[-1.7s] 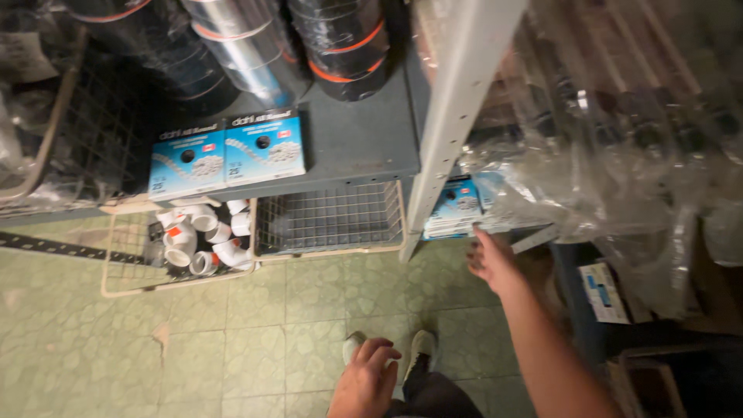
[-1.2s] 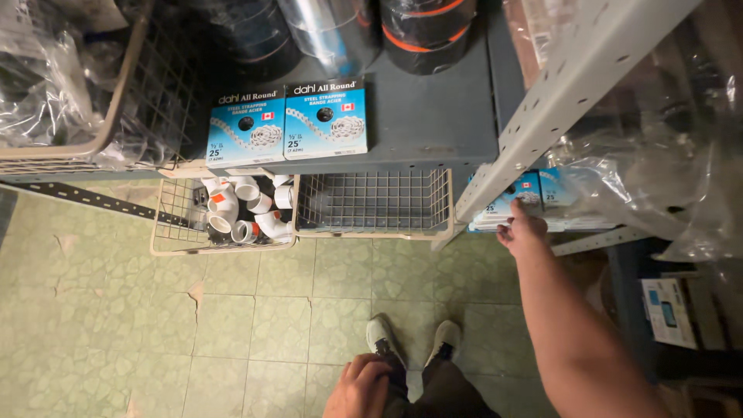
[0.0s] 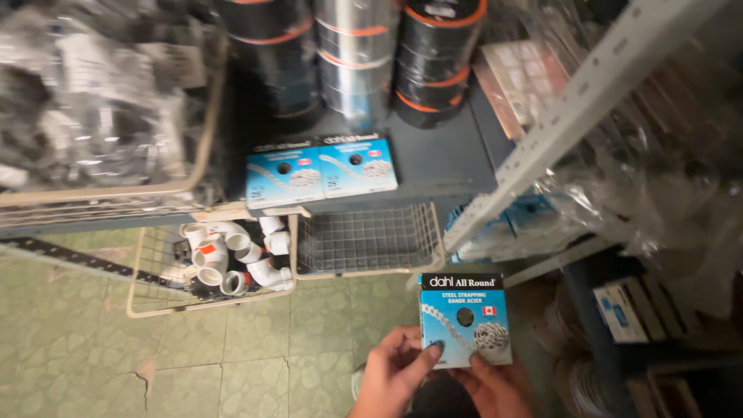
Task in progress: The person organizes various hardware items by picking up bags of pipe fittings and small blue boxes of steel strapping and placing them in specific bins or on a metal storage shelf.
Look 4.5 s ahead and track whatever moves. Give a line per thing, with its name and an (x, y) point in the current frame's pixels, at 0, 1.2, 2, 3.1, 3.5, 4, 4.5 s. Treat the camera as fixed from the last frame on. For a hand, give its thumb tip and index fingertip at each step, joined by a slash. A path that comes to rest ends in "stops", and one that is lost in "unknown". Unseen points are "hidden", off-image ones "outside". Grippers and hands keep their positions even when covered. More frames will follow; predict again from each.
blue steel strapping box: (466, 320) (438, 177) (429, 162) stops
left hand: (436, 350)/(432, 343) (432, 213)/(401, 192) (371, 194)/(382, 171) (368, 226)/(360, 179) (367, 227)/(357, 180) (421, 291)/(412, 263) (432, 361)/(437, 350)
right hand: (471, 356)/(474, 329) (465, 200)/(477, 186) (438, 188)/(446, 167) (507, 270)/(506, 263) (502, 253)/(506, 248) (520, 236)/(528, 241) (493, 233)/(494, 253)

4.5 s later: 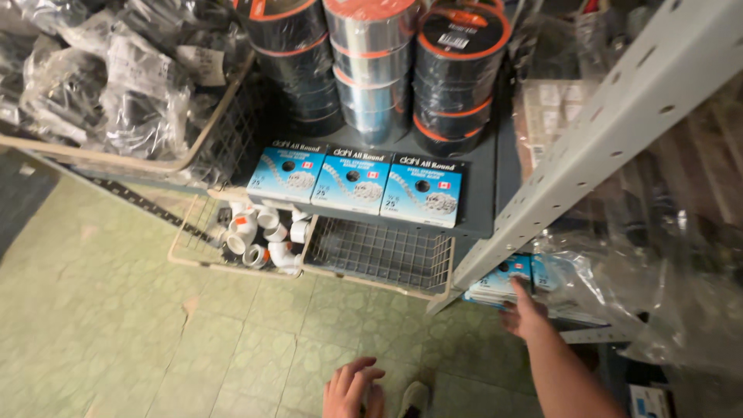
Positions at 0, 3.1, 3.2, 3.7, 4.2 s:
blue steel strapping box: (504, 274) (281, 165) stops
left hand: (376, 385)/(383, 376) (218, 336)/(238, 323) (246, 303)/(257, 300) (338, 250)/(339, 240) (404, 348)/(404, 342)
right hand: (509, 277)/(506, 298) (296, 198)/(322, 179) (310, 214)/(326, 198) (442, 397)/(459, 383) (517, 338)/(510, 342)

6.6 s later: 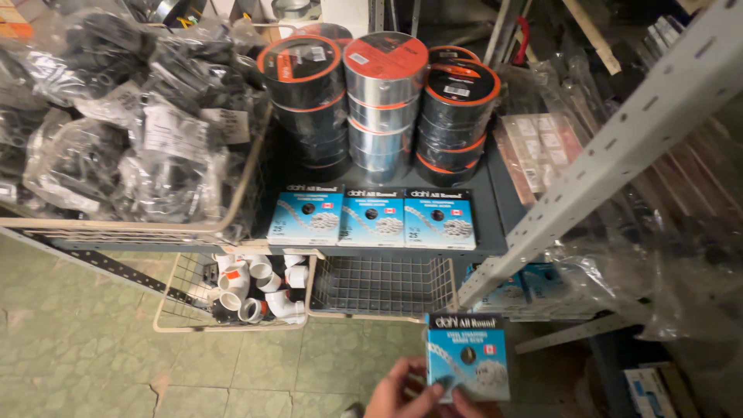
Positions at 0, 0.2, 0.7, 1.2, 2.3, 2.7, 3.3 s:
blue steel strapping box: (467, 356) (439, 335) (418, 252) (393, 219) (376, 214) stops
left hand: (440, 388)/(434, 368) (407, 363)/(401, 353) (365, 294)/(373, 286) (361, 348)/(364, 352) (357, 360)/(358, 366) (396, 369)/(398, 374) (442, 403)/(443, 407)
right hand: (453, 389)/(454, 360) (433, 375)/(441, 340) (439, 283)/(433, 273) (404, 234)/(417, 235) (441, 285)/(455, 271) (520, 343)/(518, 349) (573, 297)/(576, 315)

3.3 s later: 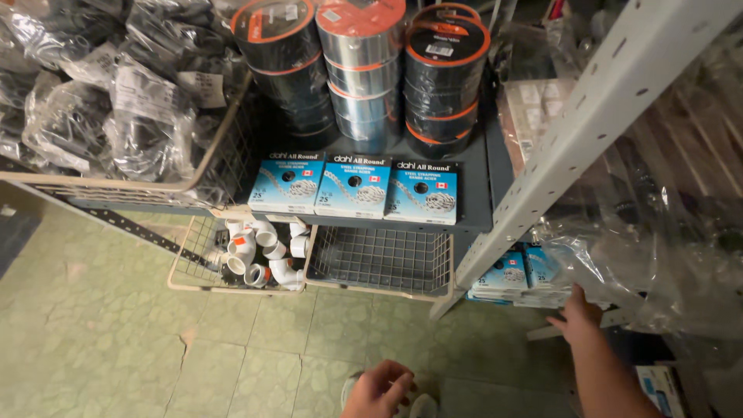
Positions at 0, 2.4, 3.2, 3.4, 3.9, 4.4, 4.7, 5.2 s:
blue steel strapping box: (548, 266) (406, 348) (438, 207) (425, 195) (420, 190) (417, 195) stops
left hand: (408, 376)/(410, 381) (366, 349)/(376, 339) (348, 216)/(352, 190) (347, 216)/(352, 190) (345, 214)/(351, 190) (346, 219)/(349, 189) (377, 287)/(374, 265) outside/(426, 417)
right hand: (575, 285)/(579, 304) (432, 373)/(440, 365) (446, 221)/(462, 215) (416, 213)/(452, 204) (401, 218)/(448, 193) (463, 321)/(483, 308) (563, 332)/(564, 334) (599, 332)/(594, 306)

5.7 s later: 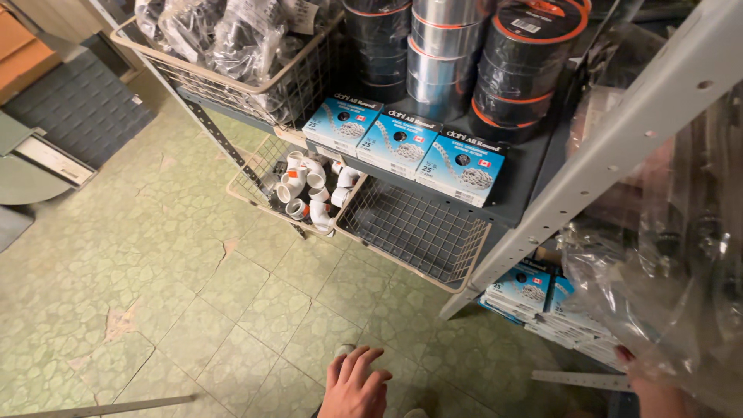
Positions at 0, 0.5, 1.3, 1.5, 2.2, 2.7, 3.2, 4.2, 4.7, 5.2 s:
blue steel strapping box: hidden (585, 383) (369, 266) (345, 204) (340, 132) (344, 110) (342, 102) stops
blue steel strapping box: (521, 284) (521, 284) (521, 284) (521, 284) (521, 284) (521, 284) (521, 284) (521, 279) (512, 326) (399, 314)
left hand: (377, 382)/(385, 378) (392, 368)/(395, 358) (328, 255)/(333, 259) (302, 191)/(307, 203) (310, 143)/(307, 129) (319, 122)/(311, 110) (322, 242)/(324, 229) (338, 330)/(339, 320) (343, 323)/(348, 318) (355, 307)/(363, 305)
right hand: (607, 341)/(635, 319) (570, 393)/(553, 390) (380, 302)/(383, 293) (356, 235)/(366, 226) (329, 161)/(366, 146) (344, 137)/(363, 122) (450, 312)/(460, 309) (524, 280)/(520, 298) (507, 338)/(514, 333) (398, 337)/(395, 337)

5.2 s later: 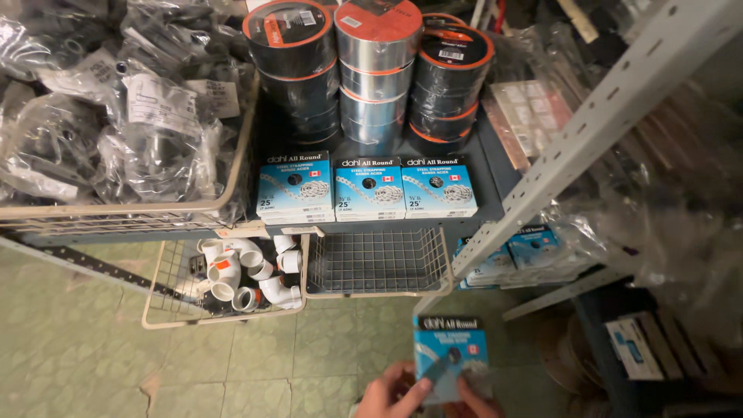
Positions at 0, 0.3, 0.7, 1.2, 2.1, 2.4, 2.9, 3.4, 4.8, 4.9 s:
blue steel strapping box: (452, 359) (424, 339) (425, 242) (384, 179) (375, 180) stops
blue steel strapping box: (488, 260) (488, 260) (488, 260) (488, 260) (488, 260) (488, 260) (488, 260) (498, 258) (499, 288) (499, 293)
left hand: (426, 383)/(423, 374) (396, 360)/(397, 362) (364, 325)/(378, 330) (377, 355)/(382, 363) (364, 322)/(370, 326) (375, 237)/(365, 207) (386, 221)/(370, 177) stops
right hand: (454, 378)/(447, 379) (455, 366)/(451, 349) (458, 275)/(446, 262) (412, 189)/(420, 185) (414, 257)/(415, 239) (464, 341)/(465, 327) (529, 335)/(537, 326) (498, 266)/(497, 281) unknown

